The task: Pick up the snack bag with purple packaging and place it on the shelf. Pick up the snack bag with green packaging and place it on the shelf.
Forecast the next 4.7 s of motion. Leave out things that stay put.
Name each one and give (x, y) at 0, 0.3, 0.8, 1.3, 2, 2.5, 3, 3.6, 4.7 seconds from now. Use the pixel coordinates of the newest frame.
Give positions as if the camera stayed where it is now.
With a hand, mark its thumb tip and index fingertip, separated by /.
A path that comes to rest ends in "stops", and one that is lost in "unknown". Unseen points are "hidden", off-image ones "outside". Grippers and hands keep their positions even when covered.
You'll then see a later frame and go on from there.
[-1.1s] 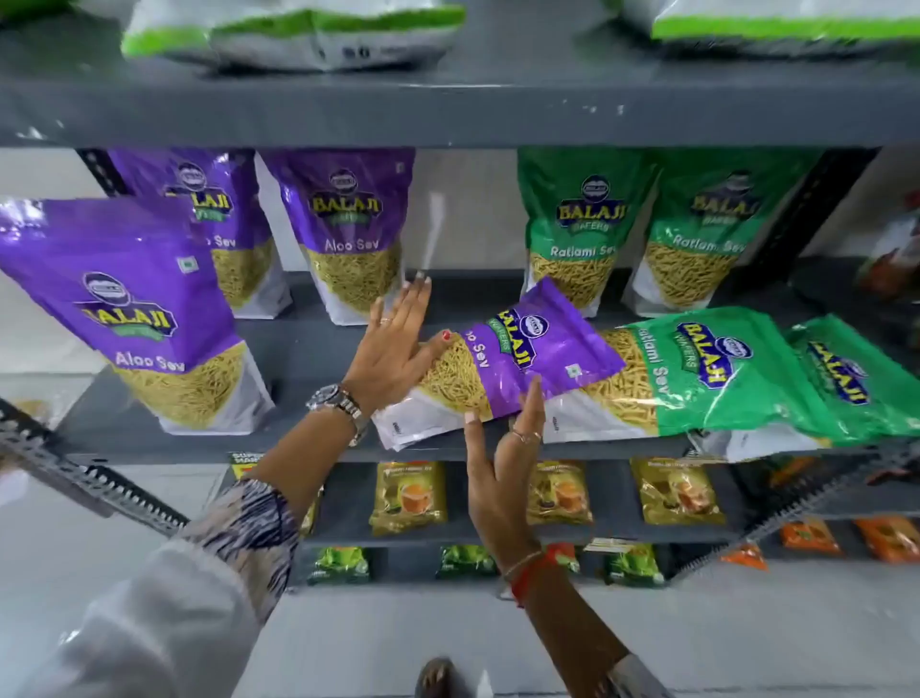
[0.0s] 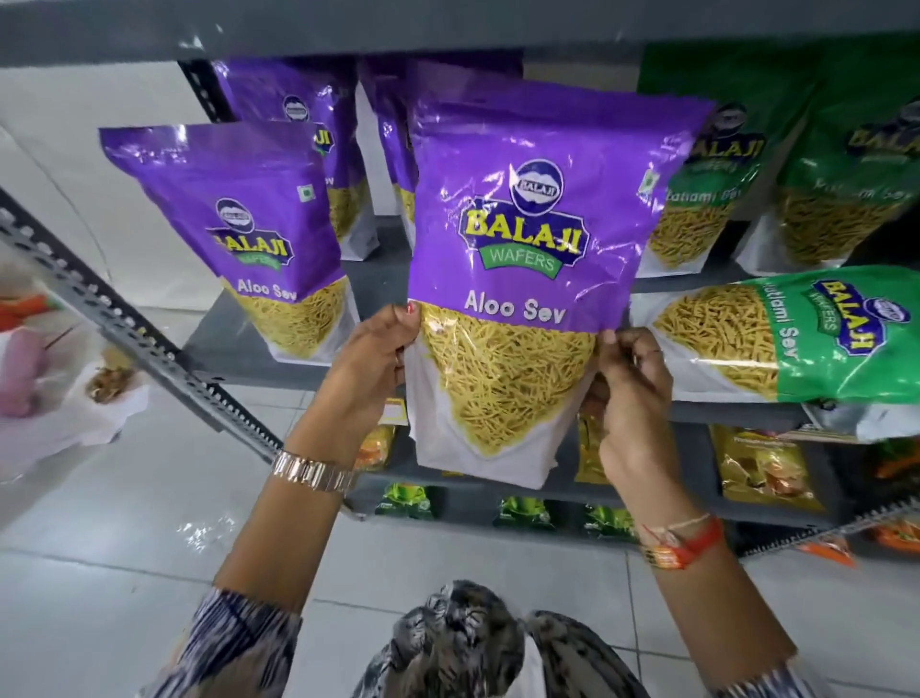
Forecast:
purple Balaji Aloo Sev bag: (520, 281) (478, 271) (448, 260) (436, 263) stops
green Balaji Ratlami Sev bag: (798, 337) (798, 337) (798, 337) (798, 337) (759, 337) (771, 304) (792, 268) (742, 258) (753, 261)
left hand: (420, 313)/(422, 332) (396, 305)/(401, 305) (386, 289)/(389, 278) (398, 295)/(362, 283) (756, 262)/(736, 282) (722, 269)/(729, 278) (698, 253)/(713, 265) (655, 256)/(668, 265) outside
right hand: (606, 336)/(600, 349) (557, 304)/(549, 313) (515, 270)/(508, 273) (525, 287)/(524, 278) (781, 387)/(788, 400) (872, 358)/(870, 373) (915, 295)/(918, 301) (837, 265)/(834, 269) outside

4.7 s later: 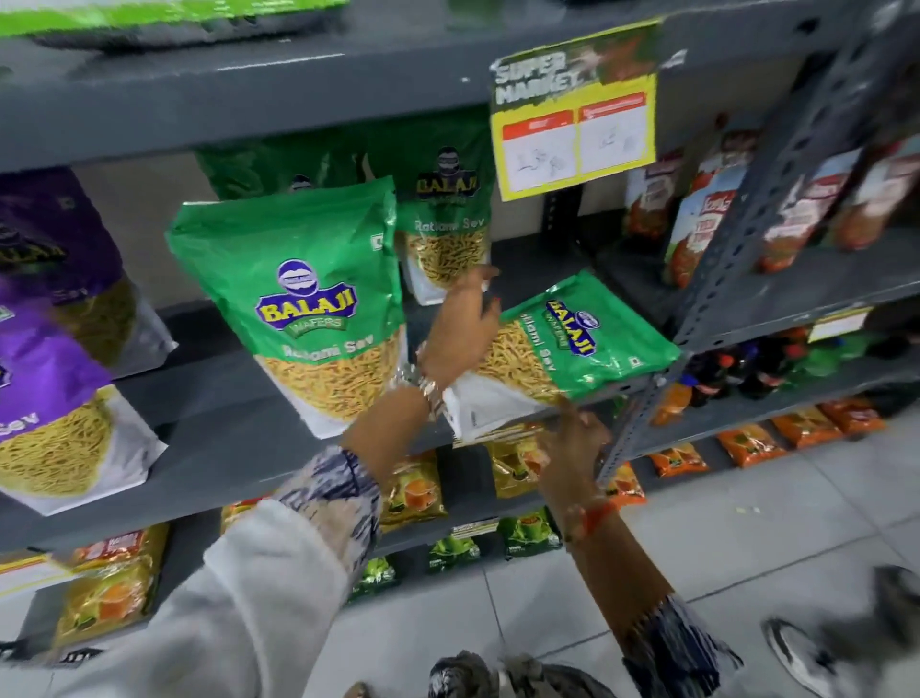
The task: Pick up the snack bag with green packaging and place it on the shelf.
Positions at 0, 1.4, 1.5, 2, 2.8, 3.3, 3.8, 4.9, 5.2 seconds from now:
green Balaji Ratlami Sev bag: (549, 353) (540, 303) (530, 295) (504, 289) (504, 281) stops
left hand: (492, 301)/(493, 276) (452, 331)/(459, 325) (446, 322)/(452, 315) (432, 316)/(438, 309) (448, 319)/(434, 327) (408, 374)/(415, 362) (249, 380)/(243, 364) (242, 415)/(226, 395) (41, 467)/(49, 447)
right hand: (556, 381)/(556, 406) (606, 336)/(600, 332) (594, 312)/(589, 310) (569, 291)/(558, 291) (566, 294)/(546, 294) (564, 321)/(560, 316) (420, 379)/(419, 356) (392, 415)/(395, 391) (231, 439)/(234, 422)

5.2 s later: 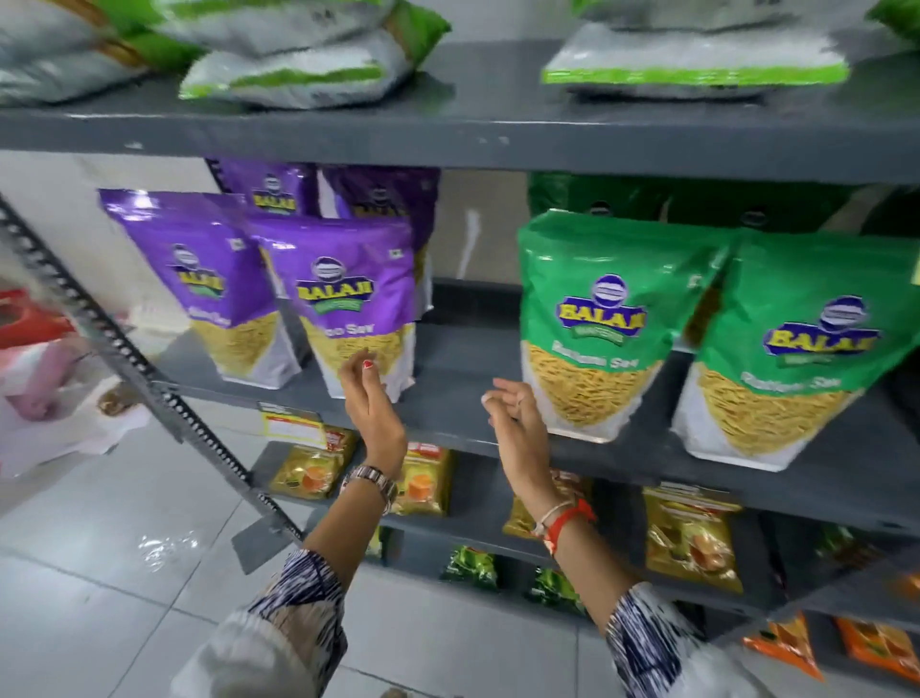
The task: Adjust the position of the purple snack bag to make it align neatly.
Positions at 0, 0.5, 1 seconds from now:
purple Balaji Aloo Sev bag: (345, 305) (356, 306) (364, 305)
left hand: (368, 365)/(370, 353) (300, 333)/(312, 329) (217, 364)/(224, 350)
right hand: (484, 398)/(488, 386) (389, 328)/(400, 325) (394, 353)/(417, 357)

